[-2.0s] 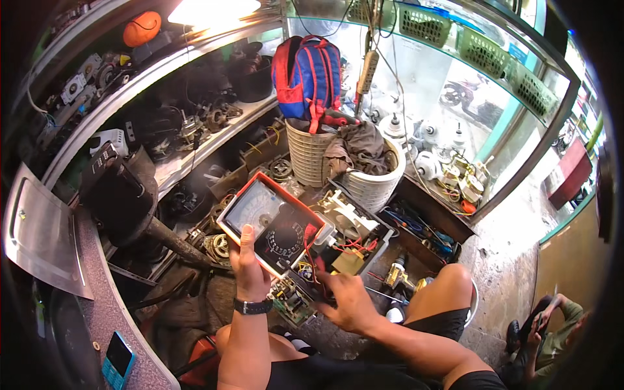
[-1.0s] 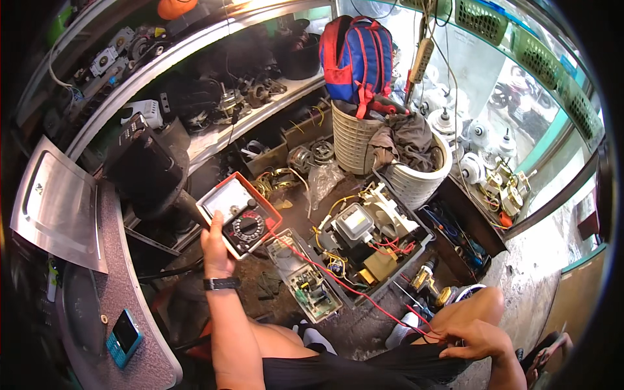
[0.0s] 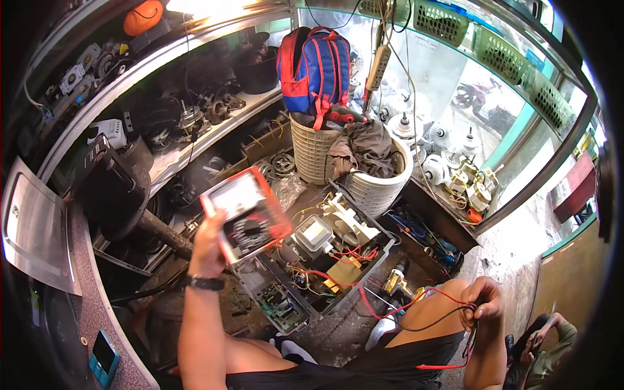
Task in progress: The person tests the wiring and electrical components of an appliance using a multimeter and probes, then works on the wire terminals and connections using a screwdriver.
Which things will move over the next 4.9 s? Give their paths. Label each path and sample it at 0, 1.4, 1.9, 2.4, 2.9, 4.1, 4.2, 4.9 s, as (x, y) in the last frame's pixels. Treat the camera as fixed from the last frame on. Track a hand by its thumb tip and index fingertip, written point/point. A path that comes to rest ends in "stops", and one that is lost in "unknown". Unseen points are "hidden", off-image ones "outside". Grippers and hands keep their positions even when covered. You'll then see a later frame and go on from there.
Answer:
orange analog multimeter: (246, 214) (348, 201) stops
red test probe with lead: (437, 367) (381, 275) (324, 290) (322, 313) (328, 306) (324, 312) (332, 309) (297, 295)
black test probe with lead: (469, 339) (359, 290) (293, 257) (320, 299) (308, 292) (328, 304) (328, 304) (311, 295)
left hand: (222, 210)/(232, 203) (354, 301)/(359, 295) (277, 274)/(293, 266) (315, 304)/(317, 302) (288, 288)/(301, 291) (332, 316)/(334, 297) (334, 316)/(336, 296) (279, 271)/(278, 271)
right hand: (477, 315)/(472, 299) (394, 270)/(384, 257) (417, 316)/(376, 292) (338, 313)/(334, 296) (353, 322)/(348, 311) (342, 306)/(332, 291) (341, 307)/(331, 293) (333, 313)/(326, 298)

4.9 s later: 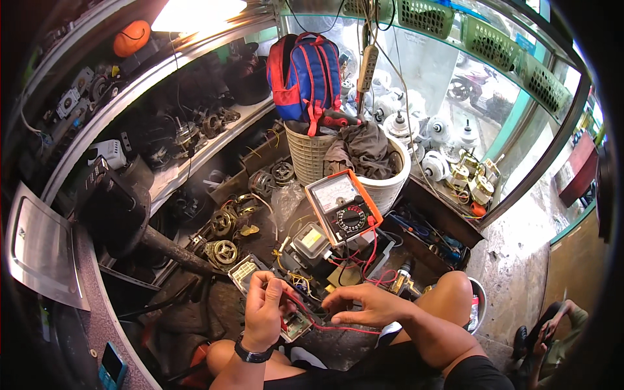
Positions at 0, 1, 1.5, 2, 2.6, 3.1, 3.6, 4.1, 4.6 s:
red test probe with lead: (296, 303) (307, 306) (316, 292) (320, 315) (315, 318) (333, 301) (218, 349) outside (303, 253)
black test probe with lead: (310, 302) (351, 297) (379, 257) (328, 282) (337, 310) (440, 269) (502, 258) (538, 292) (402, 197)
left hand: (277, 281)/(277, 281) (313, 313)/(313, 294) (290, 307)/(306, 306) (319, 308)/(323, 285) (323, 314)/(320, 297) (312, 338)/(332, 307) (180, 364)/(163, 351) unknown
right hand: (334, 320)/(326, 305) (355, 302)/(349, 291) (385, 261)/(377, 250) (327, 312)/(326, 291) (325, 338)/(331, 320) (463, 286)/(444, 297) (539, 261)/(534, 267) (570, 317)/(560, 319) (395, 196)/(396, 189)

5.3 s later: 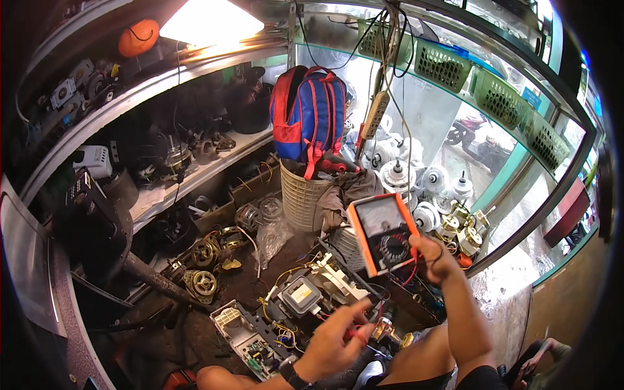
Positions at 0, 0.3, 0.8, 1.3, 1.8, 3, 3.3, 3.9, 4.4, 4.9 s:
orange analog multimeter: (384, 234) (366, 216) (360, 220) stops
red test probe with lead: (359, 334) (343, 368) (343, 374) (297, 325) (331, 389) (371, 370) (322, 376) (307, 332) (337, 362) (326, 364)
black test probe with lead: (434, 250) (399, 228) (393, 236) (454, 231) (557, 247) (332, 373) (340, 369) (357, 359) (370, 350) (409, 335)
left hand: (371, 332)/(364, 303) outside/(415, 385) (366, 362)/(378, 352) (287, 347)/(280, 299) (347, 379)/(338, 369) outside outside/(360, 389) (315, 342)/(309, 326) (352, 370)/(364, 360) (340, 363)/(351, 348)
right hand: (410, 237)/(403, 244) (385, 220)/(385, 229) (382, 223)/(384, 226) (457, 230)/(457, 218) (542, 262)/(551, 255) outside/(320, 386) (357, 382)/(351, 371) (341, 373)/(323, 350) (389, 361)/(376, 349) (404, 329)/(409, 324)

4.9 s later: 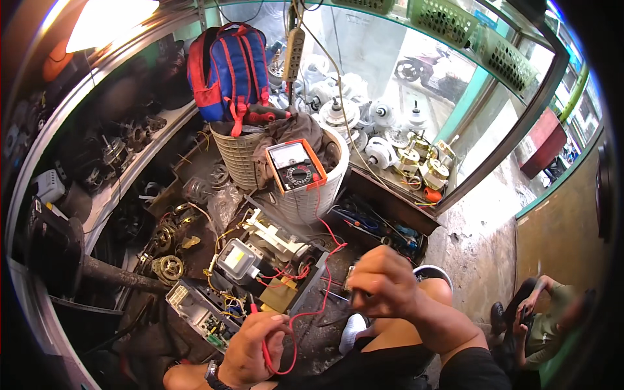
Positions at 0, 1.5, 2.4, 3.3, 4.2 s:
red test probe with lead: (261, 336) (253, 289) (261, 288) (262, 296) (265, 298)
black test probe with lead: (353, 297) (307, 279) (310, 284) (313, 283) (315, 285)
left hand: (281, 333)/(284, 317) (266, 286)/(270, 276) (276, 286)/(280, 276) (277, 291)/(279, 278) (278, 294)/(281, 279)
right hand: (347, 289)/(348, 284) (294, 287)/(291, 277) (301, 291)/(294, 281) stops

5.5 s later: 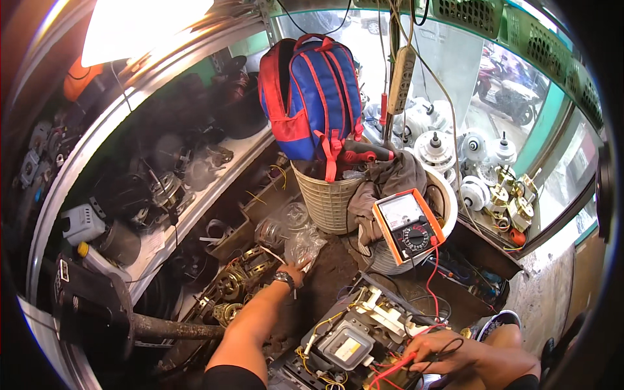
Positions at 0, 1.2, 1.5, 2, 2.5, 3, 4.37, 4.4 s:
red test probe with lead: (395, 368) (380, 357) (383, 360) (386, 360) (396, 358) outside outside (370, 389)
black test probe with lead: (439, 353) (420, 351) (427, 351) (426, 352) (436, 350) (419, 373) (431, 362) (432, 360)
clear plastic bag: (303, 249) (163, 239) (171, 227) (172, 220) (164, 234) stops
left hand: (297, 279)/(300, 276) (156, 234)/(155, 232) (167, 222)/(161, 223) (170, 223)/(159, 221) (219, 309)/(221, 296) outside/(405, 374) (387, 387)/(396, 375) (388, 388)/(397, 377)
right hand: (410, 372)/(415, 364) (403, 366)/(406, 358) (408, 368)/(407, 360) (408, 368)/(409, 361) (417, 365)/(417, 358) (408, 387)/(408, 379) (420, 375)/(417, 366) (421, 375)/(418, 366)

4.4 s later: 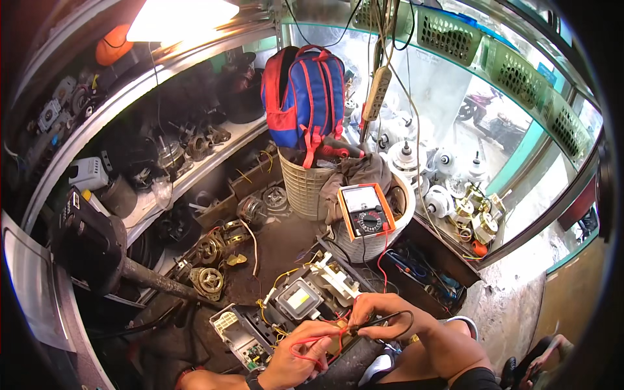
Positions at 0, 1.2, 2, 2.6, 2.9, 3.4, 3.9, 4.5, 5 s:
red test probe with lead: (314, 339) (330, 353) (324, 346) (327, 348) (325, 346) (323, 339) (361, 298) (346, 303) (349, 313)
black test probe with lead: (371, 323) (362, 334) (376, 327) (378, 325) (375, 324) (373, 331) (383, 317) (397, 297) (386, 309)
left hand: (330, 341)/(338, 332) (326, 345)/(332, 334) (339, 352)/(339, 336) (337, 348)/(342, 336) (338, 345)/(342, 334) (335, 338)/(336, 328) (345, 325)/(345, 317) (335, 316)/(336, 307) (342, 327)/(346, 318)
right hand: (360, 336)/(357, 326) (346, 346)/(345, 334) (366, 339)/(362, 331) (366, 336)/(362, 331) (366, 334)/(362, 329) (362, 336)/(356, 330) (374, 316)/(372, 311) (378, 308)/(380, 305) (373, 317)/(370, 312)

